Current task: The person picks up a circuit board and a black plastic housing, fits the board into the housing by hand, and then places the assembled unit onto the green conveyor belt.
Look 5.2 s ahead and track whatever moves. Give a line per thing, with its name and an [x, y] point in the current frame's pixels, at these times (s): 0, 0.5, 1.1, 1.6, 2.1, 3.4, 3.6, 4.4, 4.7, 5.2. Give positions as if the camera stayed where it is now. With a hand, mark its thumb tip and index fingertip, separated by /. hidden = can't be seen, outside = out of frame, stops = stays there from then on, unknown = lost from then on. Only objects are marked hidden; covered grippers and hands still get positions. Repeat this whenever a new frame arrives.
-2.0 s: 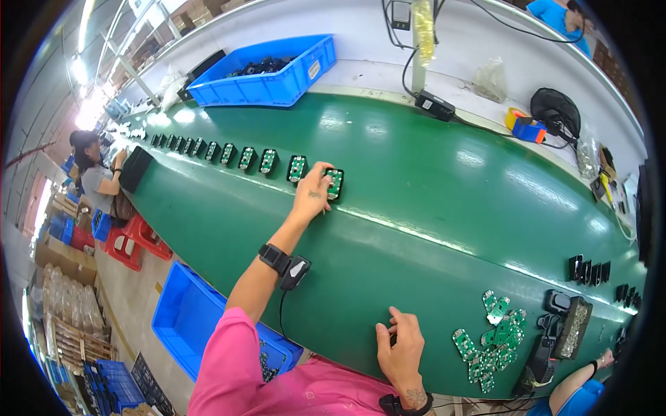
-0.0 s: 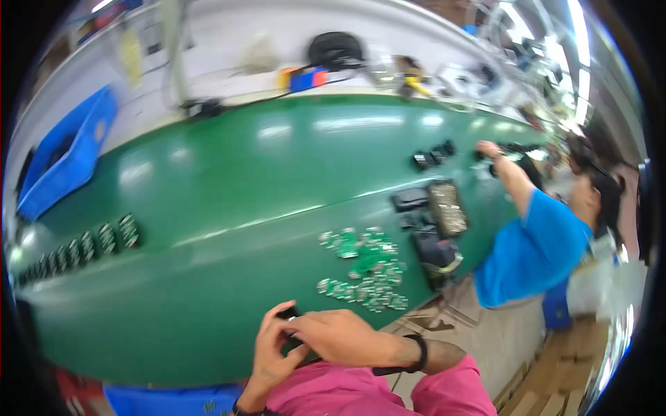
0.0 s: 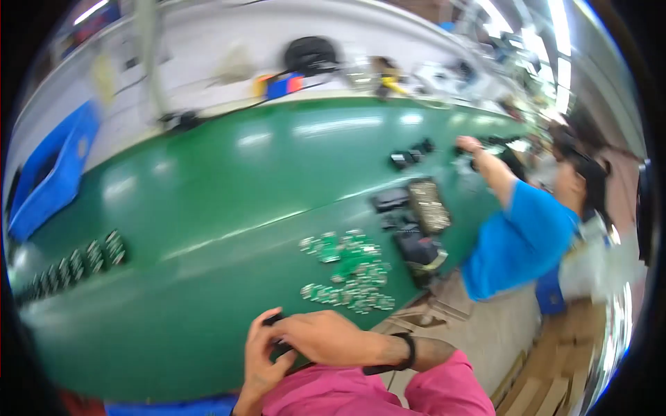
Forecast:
black plastic housing: [279, 333] [264, 325] [249, 331] [257, 322] [267, 316] [278, 318] [276, 316] [282, 313] [247, 319] [236, 293]
green circuit board: [312, 245] [310, 248] [286, 271] [274, 327] [277, 322] [280, 324] [278, 324] [283, 318] [254, 321] [236, 299]
left hand: [291, 355]/[284, 333] [264, 328]/[266, 330] [255, 331]/[254, 330] [277, 336]/[275, 327] [290, 337]/[261, 303] [282, 340]/[269, 304] [279, 340]/[273, 301] [279, 325]/[266, 298] [256, 325]/[240, 298] [246, 303]/[231, 277]
right hand: [286, 342]/[276, 334] [319, 262]/[320, 238] [296, 271]/[293, 268] [292, 318]/[288, 315] [294, 317]/[294, 315] [297, 333]/[299, 331] [297, 332]/[299, 331] [294, 322]/[293, 324] [266, 315]/[269, 311] [255, 289]/[258, 291]

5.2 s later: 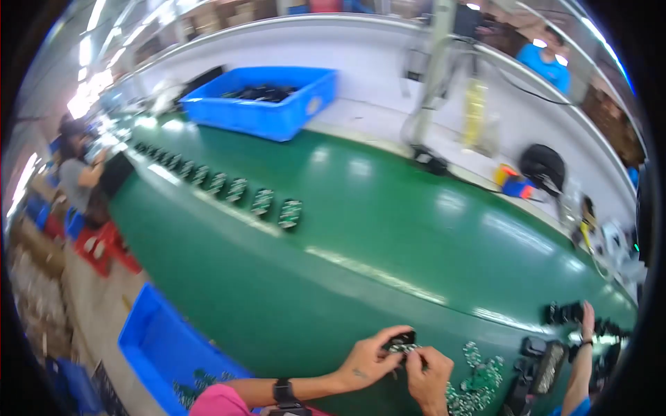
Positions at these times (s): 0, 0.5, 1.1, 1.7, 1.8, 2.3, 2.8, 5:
black plastic housing: [401, 342] [423, 332] [422, 339] [431, 339] [436, 339] [444, 334] [411, 329] [404, 323]
green circuit board: [403, 349] [423, 341] [421, 349] [430, 348] [442, 349] [446, 342] [418, 337] [406, 343]
left hand: [400, 355]/[407, 328] [411, 348]/[427, 320] [412, 354]/[432, 325] [419, 352]/[435, 327] [431, 352]/[445, 327] [431, 344]/[439, 316] [410, 349]/[417, 316] [397, 326]/[405, 306]
right hand: [418, 352]/[417, 354] [425, 352]/[428, 352] [423, 359]/[425, 360] [431, 357]/[432, 359] [440, 354]/[439, 355] [449, 344]/[446, 342] [422, 341]/[421, 344] [395, 350]/[414, 341]

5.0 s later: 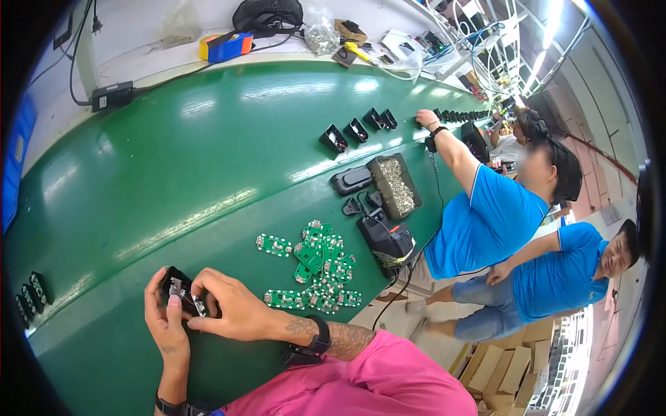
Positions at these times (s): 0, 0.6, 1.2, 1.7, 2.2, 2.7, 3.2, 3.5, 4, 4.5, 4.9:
black plastic housing: [177, 287] [173, 286] [173, 289] [163, 289] [177, 288] [173, 285] [182, 291] [179, 294] [176, 296] [49, 286] [44, 291]
green circuit board: [197, 304] [191, 296] [190, 303] [183, 299] [186, 295] [180, 299] [182, 297] [179, 295] [176, 302] [49, 287] [45, 290]
left hand: [173, 298]/[162, 271] [174, 296]/[155, 262] [182, 297]/[159, 261] [179, 302]/[158, 273] [191, 300]/[174, 267] [183, 300]/[170, 270] [181, 293]/[178, 272] [180, 290]/[179, 273] [178, 292]/[169, 276] [48, 276]/[45, 265] [39, 283]/[37, 272]
right hand: [192, 323]/[198, 296] outside [181, 391]/[175, 387] [194, 316]/[196, 283] [199, 290]/[202, 289] [194, 293]/[203, 297] [199, 284]/[209, 282] [192, 289]/[180, 265] [193, 283]/[181, 265] [189, 288]/[183, 271] [218, 256]/[223, 238]

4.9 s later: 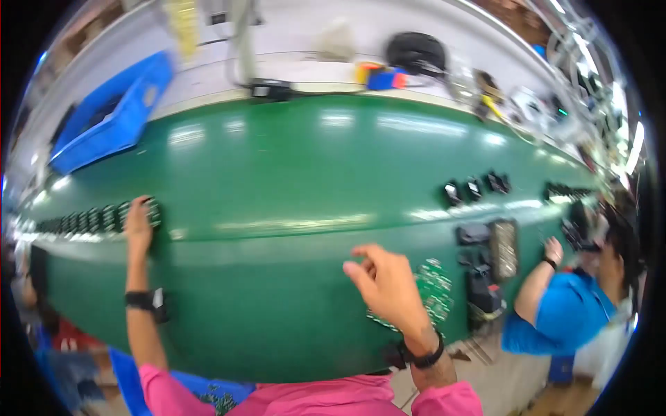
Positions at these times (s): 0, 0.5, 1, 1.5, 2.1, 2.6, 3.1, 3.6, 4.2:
black plastic housing: [452, 193] [463, 197] [323, 323] [321, 324] [327, 325] [335, 335] [340, 326] [345, 325] [336, 313]
green circuit board: [381, 320] [381, 320] [381, 320] [381, 320] [356, 335] [352, 330] [348, 333] [343, 331] [349, 326]
left hand: [146, 204]/[148, 195] [167, 229]/[158, 204] [333, 341]/[335, 314] [333, 344]/[338, 338] [346, 341]/[346, 336] [356, 352]/[349, 321] [350, 347]/[351, 308] [350, 342]/[355, 310] [348, 335]/[347, 302]
right hand: [358, 263]/[366, 251] [456, 209]/[469, 208] [326, 346]/[333, 324] [367, 336]/[372, 315] [359, 349]/[365, 327] [357, 348]/[359, 323] [355, 345]/[357, 326] [358, 334]/[352, 325] [362, 333]/[358, 333]

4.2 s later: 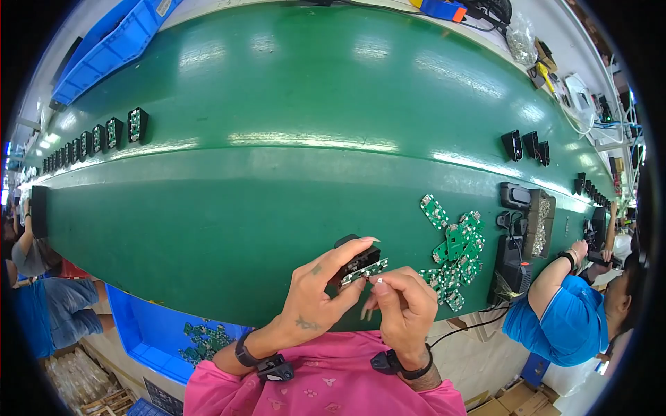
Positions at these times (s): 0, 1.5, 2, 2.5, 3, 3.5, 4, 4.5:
black plastic housing: [358, 257] [359, 194] [351, 193] [344, 200] [344, 208] [343, 208] [214, 140] [165, 116]
green circuit board: [364, 271] [370, 202] [355, 203] [346, 209] [343, 210] [342, 211] [214, 141] [166, 115]
left hand: [361, 282]/[367, 239] [349, 221]/[358, 172] [342, 205]/[350, 166] [323, 210]/[333, 174] [331, 211]/[341, 184] [332, 207]/[337, 187] [203, 135]/[206, 120] [155, 121]/[151, 102]
right hand: [380, 283]/[374, 281] [382, 200]/[381, 205] [364, 201]/[366, 211] [349, 206]/[357, 217] [349, 210]/[363, 224] [346, 210]/[349, 182] [342, 208]/[346, 185] [350, 212]/[353, 199]

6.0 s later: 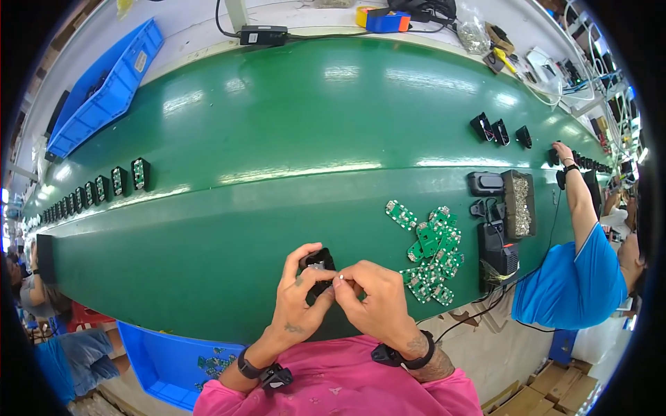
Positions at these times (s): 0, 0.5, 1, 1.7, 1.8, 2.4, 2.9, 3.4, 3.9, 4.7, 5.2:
black plastic housing: [317, 269] [292, 250] [293, 262] [298, 265] [297, 268] [289, 246] [287, 216] [284, 216] [302, 226] [295, 225] [290, 223]
green circuit board: [401, 215] [382, 195] [342, 179] [316, 227] [304, 237] [292, 245] [292, 219] [289, 221] [304, 237] stops
left hand: [334, 291]/[334, 275] [298, 262]/[299, 264] [297, 251]/[303, 249] [305, 253]/[310, 248] [304, 253]/[308, 249] [307, 261]/[292, 222] [288, 237]/[280, 192] [289, 232]/[280, 196] [309, 244]/[307, 210] [298, 250]/[304, 214] [297, 249]/[304, 216]
right hand: [339, 281]/[342, 280] [359, 218]/[383, 189] [348, 188]/[346, 175] [327, 229]/[327, 224] [317, 248]/[314, 236] [320, 251]/[304, 237] [327, 235]/[299, 215] [318, 236]/[301, 220] [313, 238]/[310, 233] [321, 251]/[325, 252] [315, 246]/[320, 247]

